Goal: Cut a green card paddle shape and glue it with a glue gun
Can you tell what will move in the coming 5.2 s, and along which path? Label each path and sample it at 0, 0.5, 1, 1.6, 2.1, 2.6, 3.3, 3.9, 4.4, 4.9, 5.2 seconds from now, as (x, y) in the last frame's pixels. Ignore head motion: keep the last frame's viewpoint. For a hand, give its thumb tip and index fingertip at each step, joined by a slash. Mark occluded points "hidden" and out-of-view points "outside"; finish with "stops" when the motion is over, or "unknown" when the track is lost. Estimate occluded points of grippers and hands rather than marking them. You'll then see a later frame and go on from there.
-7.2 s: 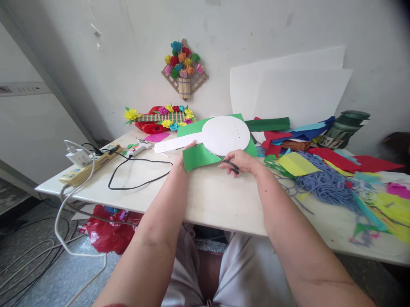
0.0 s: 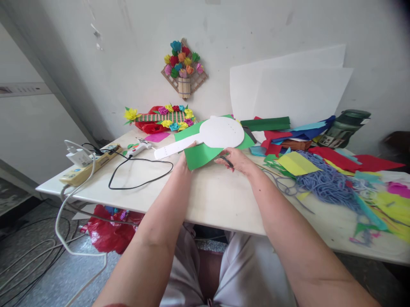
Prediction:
white paddle template on green card: hidden hidden hidden (211, 129) (204, 127) (206, 125) (203, 123) (207, 126) (215, 130) stops
black-handled scissors: (224, 159) (225, 160) (225, 160) (222, 157) (228, 159) (225, 154) (240, 162) stops
green card offcut: hidden hidden hidden (201, 172) (202, 179) (202, 179) (221, 150) (269, 139) stops
right hand: (213, 161)/(219, 157) (214, 162)/(220, 155) (216, 162)/(219, 155) (223, 162)/(223, 160) (224, 166)/(228, 164) (218, 165)/(219, 159) (229, 148)/(235, 153) (259, 146)/(264, 147) (249, 137)/(245, 142) (241, 144)/(243, 143) (238, 144)/(241, 143)

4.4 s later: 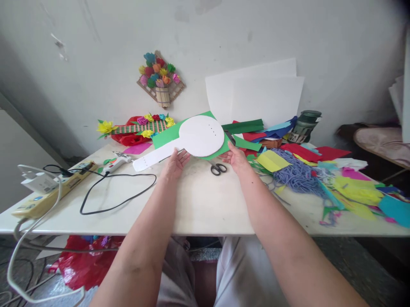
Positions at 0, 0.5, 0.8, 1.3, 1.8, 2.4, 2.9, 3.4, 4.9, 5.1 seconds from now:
white paddle template on green card: (196, 137) (198, 137) (195, 137) (195, 140) (195, 144) (194, 143) (196, 145) (199, 138) (183, 136) (183, 135)
left hand: (177, 149)/(181, 147) (176, 147)/(183, 148) (181, 148)/(185, 148) (182, 150)/(185, 150) (176, 146)/(181, 145) (187, 153)/(186, 148) (183, 150)/(185, 148) (190, 152)/(191, 149) (183, 152)/(177, 145) (183, 152)/(177, 145)
right hand: (228, 142)/(225, 147) (221, 148)/(224, 148) (219, 149)/(221, 147) (225, 142)/(221, 144) (216, 152)/(218, 151) (218, 148)/(218, 148) (219, 148)/(222, 149) (220, 147)/(224, 149) (217, 169)/(218, 165) (219, 170)/(217, 166)

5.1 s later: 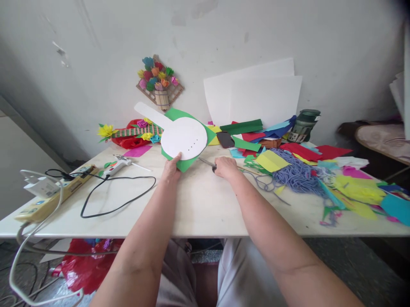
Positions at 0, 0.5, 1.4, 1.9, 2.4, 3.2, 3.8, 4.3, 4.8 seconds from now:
black-handled scissors: (212, 165) (216, 155) (209, 154) (210, 154) (211, 153) (213, 153) stops
right hand: (219, 171)/(217, 167) (215, 159)/(215, 159) (208, 148)/(207, 154) (208, 148)/(207, 153) (208, 148)/(208, 152) (208, 149)/(208, 152) (206, 149)/(209, 153) (206, 150)/(209, 153) (209, 148)/(210, 152)

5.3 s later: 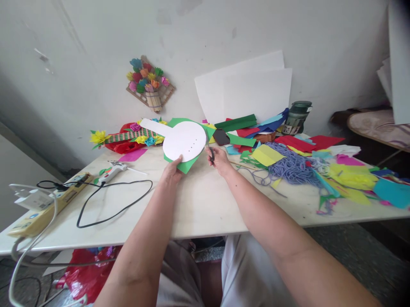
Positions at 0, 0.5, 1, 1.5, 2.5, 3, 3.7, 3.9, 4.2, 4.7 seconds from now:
right hand: (205, 147)/(207, 151) (204, 147)/(207, 149) (204, 148)/(208, 148) (207, 148)/(209, 149) (206, 147)/(211, 147) (207, 147)/(211, 146) (209, 147)/(214, 143) stops

